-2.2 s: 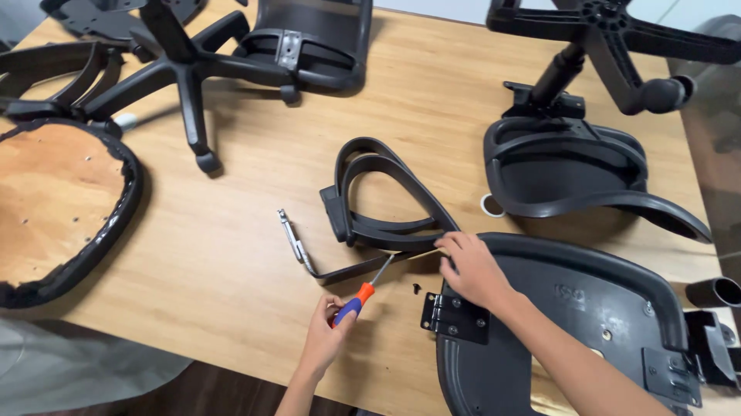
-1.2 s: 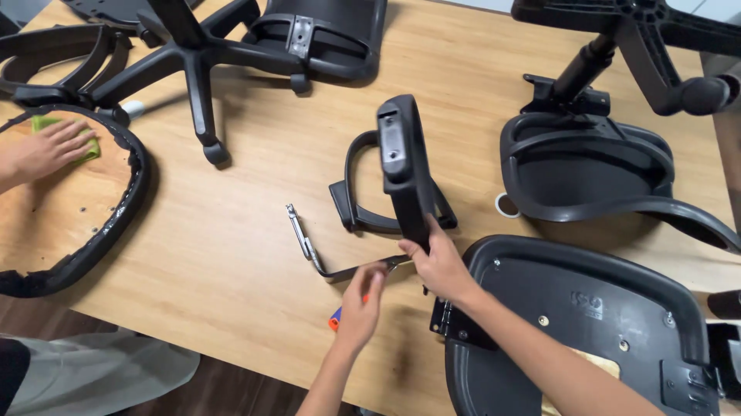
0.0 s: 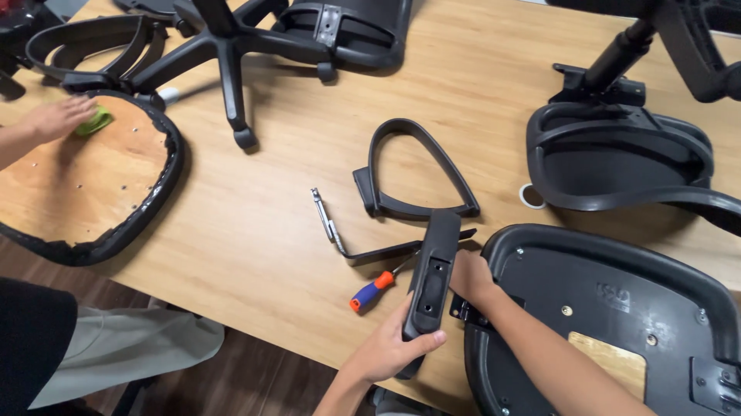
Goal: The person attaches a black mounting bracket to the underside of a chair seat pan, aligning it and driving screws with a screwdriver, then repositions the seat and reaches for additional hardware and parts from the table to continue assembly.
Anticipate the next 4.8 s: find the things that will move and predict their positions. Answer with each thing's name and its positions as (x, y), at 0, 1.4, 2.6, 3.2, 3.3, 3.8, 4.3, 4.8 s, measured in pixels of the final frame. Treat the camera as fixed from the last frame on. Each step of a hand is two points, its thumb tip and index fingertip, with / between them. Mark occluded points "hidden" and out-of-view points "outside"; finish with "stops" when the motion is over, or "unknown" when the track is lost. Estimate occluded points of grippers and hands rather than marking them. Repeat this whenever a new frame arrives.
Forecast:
black plastic seat pan: (604, 341) (604, 341) (649, 373) (670, 375) (682, 376) (704, 380) (709, 381) (711, 381)
black loop armrest: (428, 291) (429, 315) (482, 307) (489, 303) (495, 304) (502, 311) (500, 315) (494, 320)
left hand: (442, 338)/(436, 294) (450, 342)/(449, 327) (523, 324)/(516, 306) (526, 325)/(517, 302) (530, 326)/(522, 305) (535, 335)/(522, 306) (538, 336)/(519, 308) (536, 339)/(518, 313)
right hand: (440, 267)/(448, 267) (464, 287)/(467, 288) (526, 278)/(525, 276) (560, 294)/(544, 288) (557, 291)/(547, 285) (561, 297)/(553, 288) (555, 295)/(551, 288) (549, 302)/(546, 293)

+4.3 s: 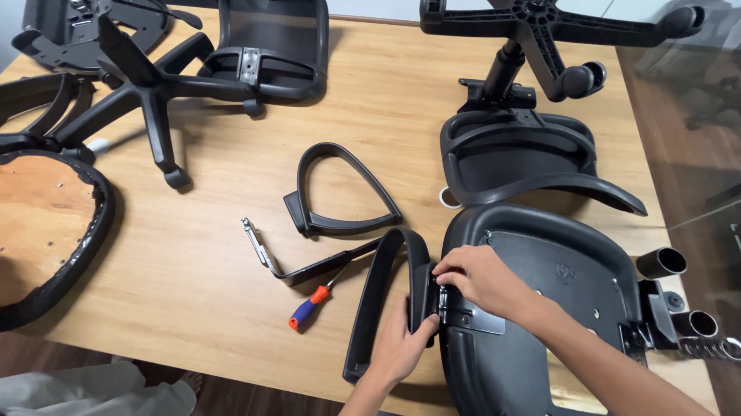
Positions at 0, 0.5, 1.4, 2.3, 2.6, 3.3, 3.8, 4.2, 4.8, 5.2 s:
black plastic seat pan: (544, 326) (546, 325) (546, 328) (551, 319) (544, 315) (559, 315) (561, 317) (554, 332) (461, 326) (468, 294)
black loop armrest: (389, 303) (385, 307) (391, 302) (388, 282) (385, 279) (394, 281) (403, 276) (414, 243) (463, 163) (546, 182)
left hand: (436, 318)/(424, 297) (435, 320)/(423, 301) (435, 316)/(426, 295) (440, 306)/(430, 279) (436, 303)/(427, 273) (441, 312)/(411, 282) (497, 393)/(466, 359) (463, 371)/(441, 336) (398, 245)/(397, 206) (464, 198)/(472, 173)
right hand: (441, 278)/(439, 272) (438, 286)/(435, 278) (441, 289)/(439, 278) (446, 288)/(413, 274) (445, 296)/(412, 267) (450, 297)/(424, 270) (448, 295)/(426, 263) (458, 242)/(446, 212) (514, 176)/(519, 168) (588, 213)/(593, 222)

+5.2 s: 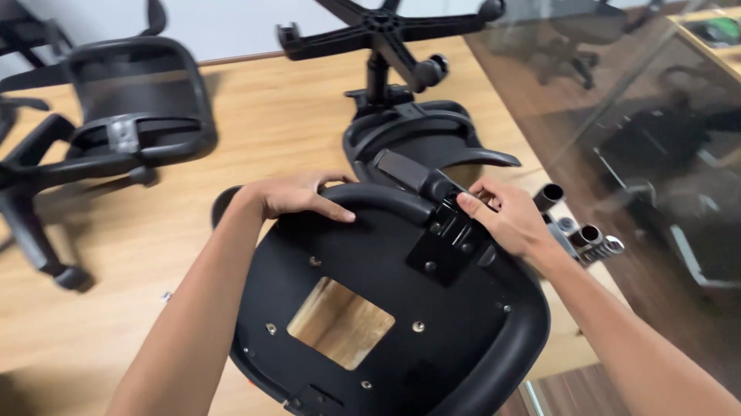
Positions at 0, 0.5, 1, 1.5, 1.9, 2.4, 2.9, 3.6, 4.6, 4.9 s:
black plastic seat pan: (382, 307) (419, 315) (421, 307) (413, 300) (407, 299) (401, 301) stops
black loop armrest: (423, 181) (493, 222) (521, 277) (520, 280) (516, 283) (518, 282) (516, 277) stops
left hand: (350, 221)/(358, 191) (405, 222)/(414, 198) (432, 222)/(440, 205) (457, 230)/(475, 216) (500, 255)/(508, 249) (500, 253)/(507, 248) (495, 249)/(509, 240) (488, 255)/(499, 238) (491, 277)/(505, 243) (494, 275)/(503, 246)
right hand: (462, 199)/(472, 205) (513, 238)/(526, 251) (515, 256)/(523, 276) (511, 261)/(513, 277) (513, 262)/(505, 271) (531, 247)/(530, 236) (508, 261)/(509, 247) (506, 262)/(503, 252) (503, 270)/(497, 248) (503, 269)/(497, 243)

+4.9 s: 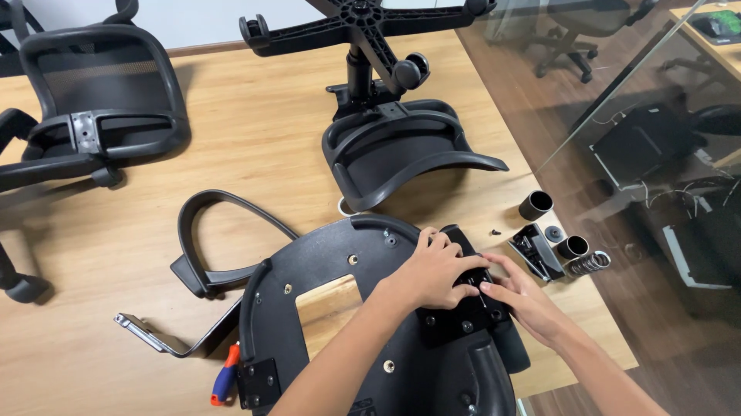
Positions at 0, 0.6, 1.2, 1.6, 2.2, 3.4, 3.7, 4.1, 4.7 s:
orange and blue screwdriver: (230, 365) (231, 361) (231, 358) (225, 345) (417, 293) (450, 266) (458, 259) (470, 265) (504, 282)
black loop armrest: (492, 299) (485, 300) (491, 304) (495, 304) (496, 305) (502, 309) (501, 307) (500, 310) (505, 312)
left hand: (475, 295)/(484, 263) (261, 297)/(265, 287) (236, 373)/(220, 359) (241, 346)/(219, 356) (409, 303)/(392, 271) (446, 261)/(426, 234) (452, 255)/(432, 231) (466, 271)/(449, 239) (495, 294)/(503, 260)
right hand: (484, 287)/(479, 257) (477, 288)/(477, 254) (485, 286)/(482, 255) (485, 287)/(481, 256) (477, 286)/(477, 253) (483, 268)/(476, 255) (489, 265)/(477, 254) (486, 272)/(476, 254) (490, 272)/(475, 255)

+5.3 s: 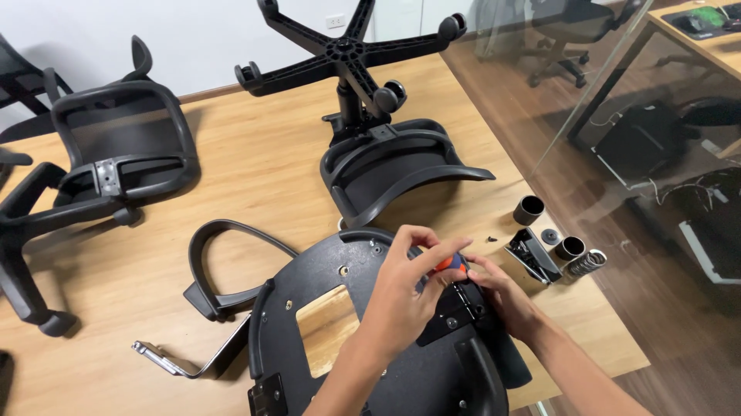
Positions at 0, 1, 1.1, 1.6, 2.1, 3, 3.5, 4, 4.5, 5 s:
orange and blue screwdriver: (452, 265) (436, 266) (442, 273) (439, 279) (438, 261) (431, 272) (435, 274) (431, 270) (441, 281) (445, 273)
left hand: (460, 277)/(465, 242) (444, 279)/(445, 243) (443, 286)/(453, 251) (435, 301)/(454, 259) (437, 287)/(447, 255) (447, 284)/(428, 241) (455, 283)/(429, 234) (450, 274)/(430, 233) (459, 301)/(455, 238) (455, 311)/(477, 265)
right hand: (474, 275)/(461, 256) (469, 289)/(465, 260) (468, 288)/(465, 259) (466, 289)/(462, 259) (468, 290)/(465, 261) (468, 292)/(464, 263) (470, 299)/(466, 262) stops

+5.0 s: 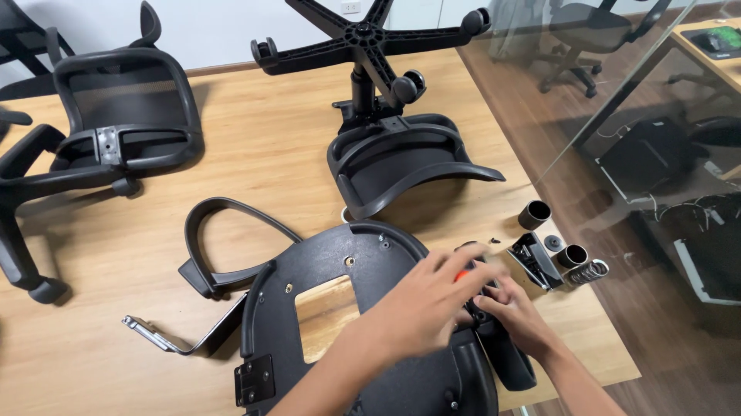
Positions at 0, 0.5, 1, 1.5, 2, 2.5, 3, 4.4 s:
orange and blue screwdriver: (462, 276) (462, 272) (454, 278) (446, 276) (447, 281) (448, 276) (454, 276) (451, 290)
left hand: (469, 316)/(497, 271) (469, 313)/(493, 264) (440, 305)/(484, 252) (453, 295)/(459, 237) (447, 294)/(451, 266) (444, 295)/(446, 254) (460, 305)/(487, 258) (402, 319)/(412, 311)

